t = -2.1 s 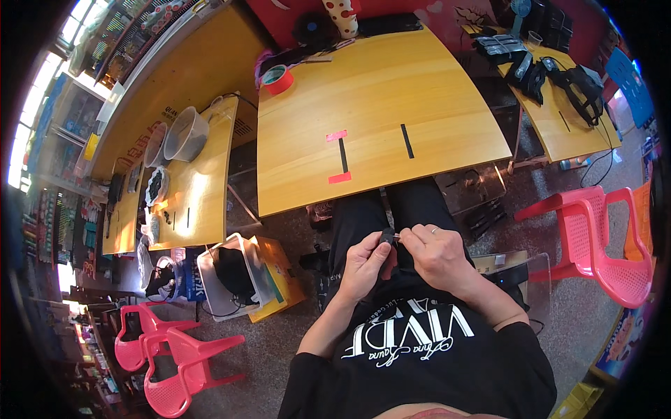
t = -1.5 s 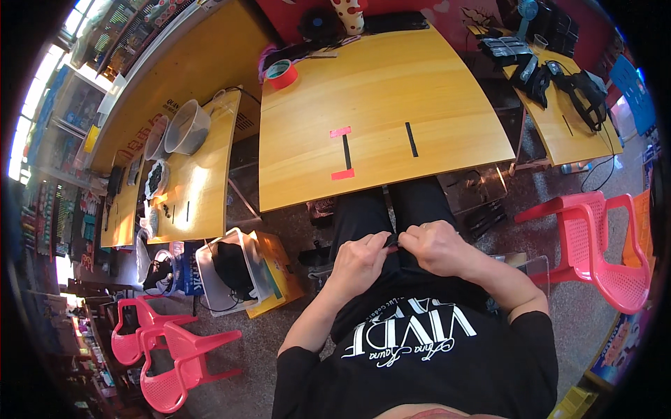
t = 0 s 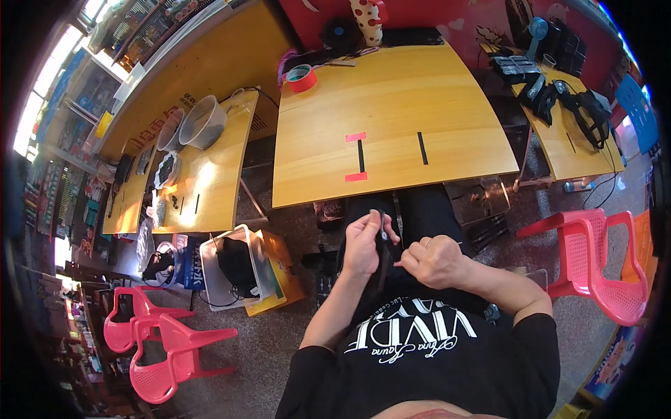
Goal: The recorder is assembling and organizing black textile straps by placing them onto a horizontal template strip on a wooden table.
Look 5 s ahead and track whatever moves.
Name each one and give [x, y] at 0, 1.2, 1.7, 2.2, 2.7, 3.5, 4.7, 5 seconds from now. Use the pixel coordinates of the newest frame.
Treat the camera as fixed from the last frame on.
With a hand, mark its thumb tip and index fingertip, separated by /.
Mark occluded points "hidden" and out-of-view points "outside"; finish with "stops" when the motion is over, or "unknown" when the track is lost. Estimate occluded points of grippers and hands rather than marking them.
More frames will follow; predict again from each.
stack of black straps: [383, 249] [273, 262] [364, 230] [387, 241] [390, 248] [392, 243] [396, 240] [391, 242]
black strap: hidden [430, 280] [445, 140] [442, 75] stops
small metal blade: hidden hidden hidden [449, 103] [406, 223] [403, 227] hidden hidden
left hand: [374, 211]/[389, 220] [234, 239]/[245, 237] [358, 200]/[373, 200] [387, 211]/[398, 209] [389, 227]/[405, 222] [389, 227]/[407, 222] [392, 238]/[388, 222] [403, 247]/[406, 235]
right hand: [403, 268]/[419, 262] [486, 230]/[491, 235] [450, 50]/[453, 48] [455, 114]/[451, 108] [417, 234]/[413, 225] [416, 236]/[415, 232] [414, 247]/[416, 242] [405, 238]/[416, 236]

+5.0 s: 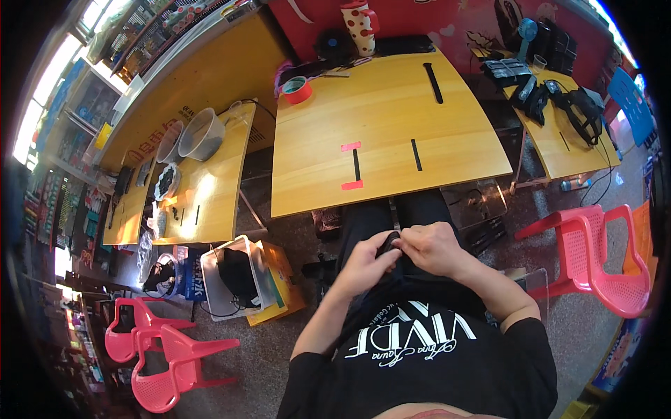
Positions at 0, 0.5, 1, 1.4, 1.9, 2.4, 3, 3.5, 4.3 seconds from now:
stack of black straps: [387, 247] [376, 257] [377, 263] [342, 262] [357, 256] [398, 264] [384, 245] [384, 257] [386, 245]
black strap: hidden hidden hidden hidden [436, 147] [405, 76] stops
left hand: [399, 252]/[402, 240] [366, 226]/[380, 230] [370, 228]/[385, 232] [314, 224]/[327, 225] [369, 225]/[379, 231] [422, 229]/[429, 239] [390, 221]/[405, 219] [381, 239]/[400, 226] [390, 247]/[399, 248]
right hand: [401, 243]/[412, 241] [393, 264]/[407, 260] [386, 249]/[404, 229] [399, 302]/[413, 289] [451, 114]/[461, 121] [417, 95]/[418, 93] [420, 148]/[413, 143] [409, 242]/[407, 237] [417, 252]/[412, 247]

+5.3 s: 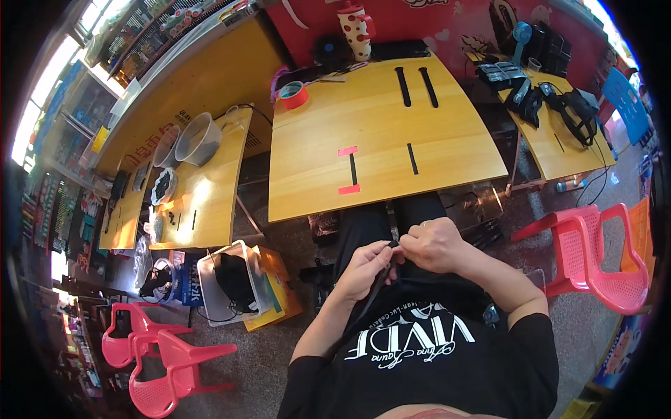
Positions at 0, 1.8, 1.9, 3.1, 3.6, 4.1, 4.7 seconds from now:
stack of black straps: [377, 283] [316, 276] [332, 272] hidden [390, 272] [384, 256] [386, 254]
black strap: hidden [422, 252] [422, 231] [373, 94] stops
small metal blade: hidden hidden hidden [385, 115] [383, 120] [397, 240] [398, 237]
left hand: [393, 252]/[402, 252] [296, 239]/[306, 237] [330, 230]/[340, 230] unknown
right hand: [401, 245]/[416, 243] [453, 198]/[459, 201] [452, 168]/[456, 174] [385, 118]/[391, 114] [389, 126]/[388, 125] [407, 246]/[405, 241] [408, 246]/[406, 241]

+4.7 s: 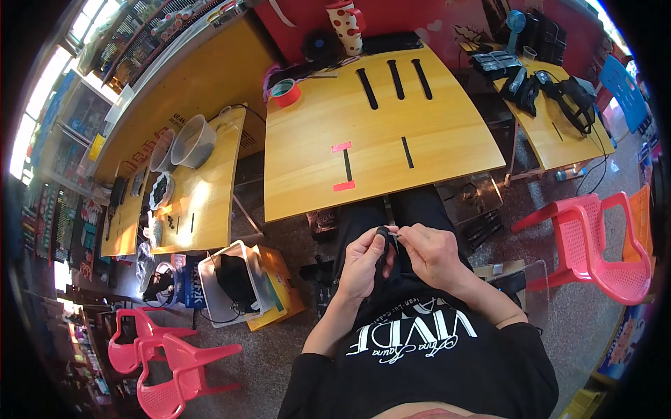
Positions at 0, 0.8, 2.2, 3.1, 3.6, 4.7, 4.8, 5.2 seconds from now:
stack of black straps: [383, 251] [385, 242] [379, 262] [338, 258] [370, 274] [404, 265] [400, 260] [357, 235]
black strap: hidden hidden hidden hidden [382, 149] [342, 101] stops
small metal blade: [394, 234] [396, 240] hidden hidden hidden [349, 111] [353, 124] [377, 222]
left hand: [381, 235]/[396, 229] [386, 242]/[395, 239] [373, 234]/[382, 236] [318, 230]/[324, 227] [393, 229]/[404, 234] [426, 237]/[435, 243] [417, 234]/[427, 238] [354, 213]/[367, 217]
right hand: [404, 242]/[403, 238] [415, 251]/[406, 239] [388, 245]/[403, 248] [384, 306]/[401, 293] [384, 97]/[392, 100] [354, 118]/[360, 114] [348, 117]/[354, 118] [384, 229]/[382, 227]

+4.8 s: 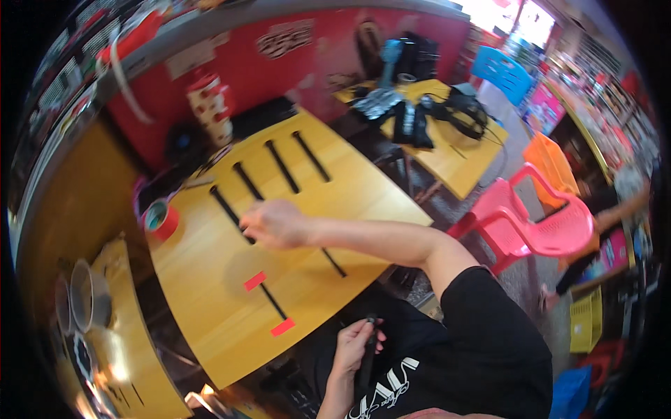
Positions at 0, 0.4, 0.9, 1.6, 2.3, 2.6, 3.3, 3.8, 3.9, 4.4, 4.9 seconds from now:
stack of black straps: [368, 354] [325, 367] [367, 368] [365, 360] [363, 361] [363, 359] [351, 346] [366, 367] [363, 367] stops
small metal blade: [257, 240] [350, 358] [377, 355] [374, 345] [377, 354] [376, 355] hidden hidden hidden hidden hidden
left hand: [371, 323]/[381, 321] [312, 351]/[324, 345] [359, 355]/[366, 338] [361, 355]/[370, 341] [365, 360]/[374, 349] [367, 359]/[372, 352] [353, 344]/[346, 333] [353, 349]/[363, 341] [342, 349]/[351, 341] [348, 344]/[356, 337] [337, 348]/[346, 346]
right hand: [250, 233]/[255, 231] [360, 361]/[356, 359] [390, 353]/[387, 351] [387, 346]/[384, 344] [399, 351]/[389, 340] [398, 350]/[391, 342] [370, 346]/[367, 336] [372, 346]/[380, 341] [363, 350]/[372, 347] [366, 343]/[375, 335] [366, 357]/[378, 354]

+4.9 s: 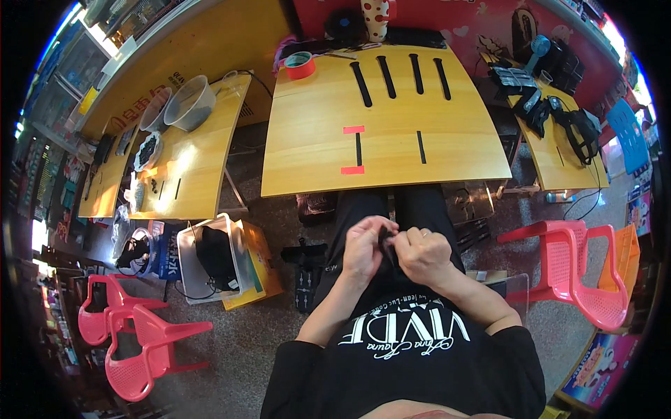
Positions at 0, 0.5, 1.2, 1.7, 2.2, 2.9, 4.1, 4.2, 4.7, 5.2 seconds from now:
stack of black straps: [385, 249] [388, 250] [358, 228] hidden hidden [399, 247] [402, 241] stops
black strap: hidden hidden hidden hidden hidden [493, 48] [477, 125] stops
left hand: [379, 220]/[387, 223] [388, 224]/[393, 213] [356, 204]/[370, 214] [387, 224]/[392, 235] [221, 205]/[221, 186] [416, 220]/[424, 230] [405, 221]/[420, 217] [406, 222]/[422, 218] [406, 224]/[425, 226] [408, 228]/[424, 229]
right hand: [395, 244]/[406, 248] [403, 234]/[412, 234] [390, 261]/[397, 255] [388, 250]/[399, 239] [415, 314]/[432, 306] [508, 67]/[517, 75] [430, 241]/[428, 235] stops

